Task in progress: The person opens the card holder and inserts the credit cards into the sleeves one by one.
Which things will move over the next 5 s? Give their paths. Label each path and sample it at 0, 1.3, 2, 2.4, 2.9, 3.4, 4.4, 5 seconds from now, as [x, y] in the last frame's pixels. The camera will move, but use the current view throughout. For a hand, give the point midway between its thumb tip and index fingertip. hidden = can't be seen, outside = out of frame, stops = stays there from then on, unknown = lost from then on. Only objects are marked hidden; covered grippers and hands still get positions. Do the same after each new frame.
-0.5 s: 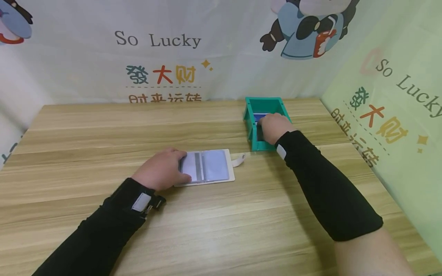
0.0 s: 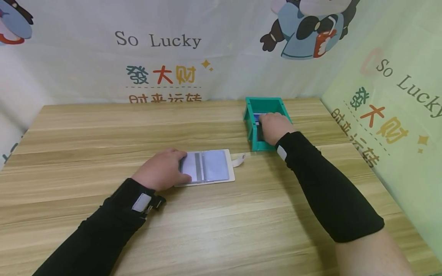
white credit card: [261, 132] [271, 118] [232, 137] [215, 155] [213, 157] [212, 160] [205, 163] [202, 164]
right hand: [255, 126] [264, 111] [229, 126] [211, 144] [209, 146] [209, 149] [204, 152] [202, 156]

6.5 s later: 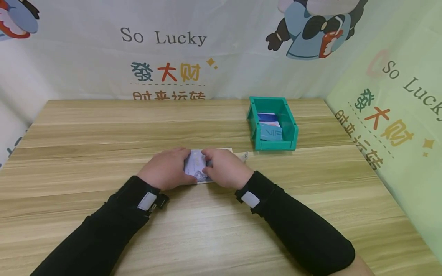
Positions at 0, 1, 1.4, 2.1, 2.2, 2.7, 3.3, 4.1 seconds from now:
right hand: [199, 159] [205, 149] [247, 119] [260, 127] [259, 127] [259, 127] [259, 125] [260, 123]

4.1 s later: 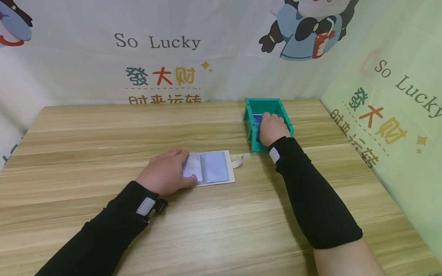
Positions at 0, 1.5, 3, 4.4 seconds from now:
teal credit card: hidden [253, 124] [196, 157] [196, 165]
left hand: [190, 164] [191, 161] [189, 147] [190, 155]
right hand: [255, 124] [251, 118] [209, 153] [214, 157]

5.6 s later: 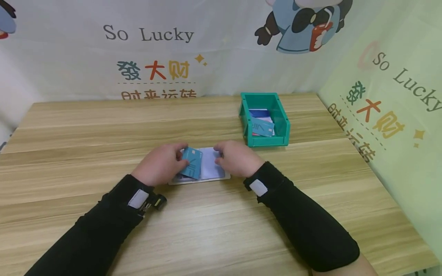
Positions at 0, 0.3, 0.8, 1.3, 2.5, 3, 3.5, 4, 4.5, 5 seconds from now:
teal credit card: [191, 163] [195, 162] [198, 162] [201, 162] [208, 162] [208, 161] [210, 160] [211, 159] [209, 160] [203, 160]
left hand: [187, 153] [190, 151] [191, 151] [191, 152] [198, 152] [199, 154] [191, 154] [189, 160] stops
right hand: [210, 154] [210, 154] [211, 153] [211, 152] [211, 152] [209, 152] [209, 152] [209, 149] [201, 149] [192, 158]

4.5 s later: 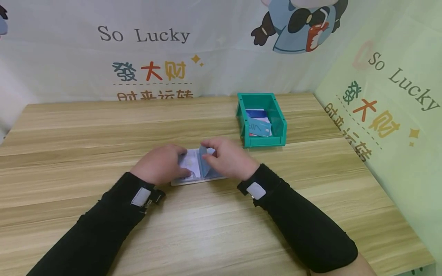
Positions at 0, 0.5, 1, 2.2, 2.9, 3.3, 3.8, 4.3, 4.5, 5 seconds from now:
teal credit card: [206, 161] [200, 161] [194, 162] [189, 164] stops
right hand: [198, 150] [189, 159] [187, 163] [188, 176] [238, 126] [249, 121] [248, 126] [248, 126] [249, 124] [250, 120]

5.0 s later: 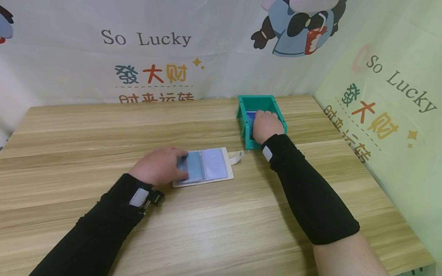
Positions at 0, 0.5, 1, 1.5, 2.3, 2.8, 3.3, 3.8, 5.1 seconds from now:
teal credit card: hidden hidden [255, 123] [260, 112] [215, 145] [208, 156] [206, 159] [204, 160] [197, 163]
right hand: [250, 121] [250, 121] [253, 120] [257, 110] [215, 137] [207, 146] [206, 150] [205, 150] [200, 157]

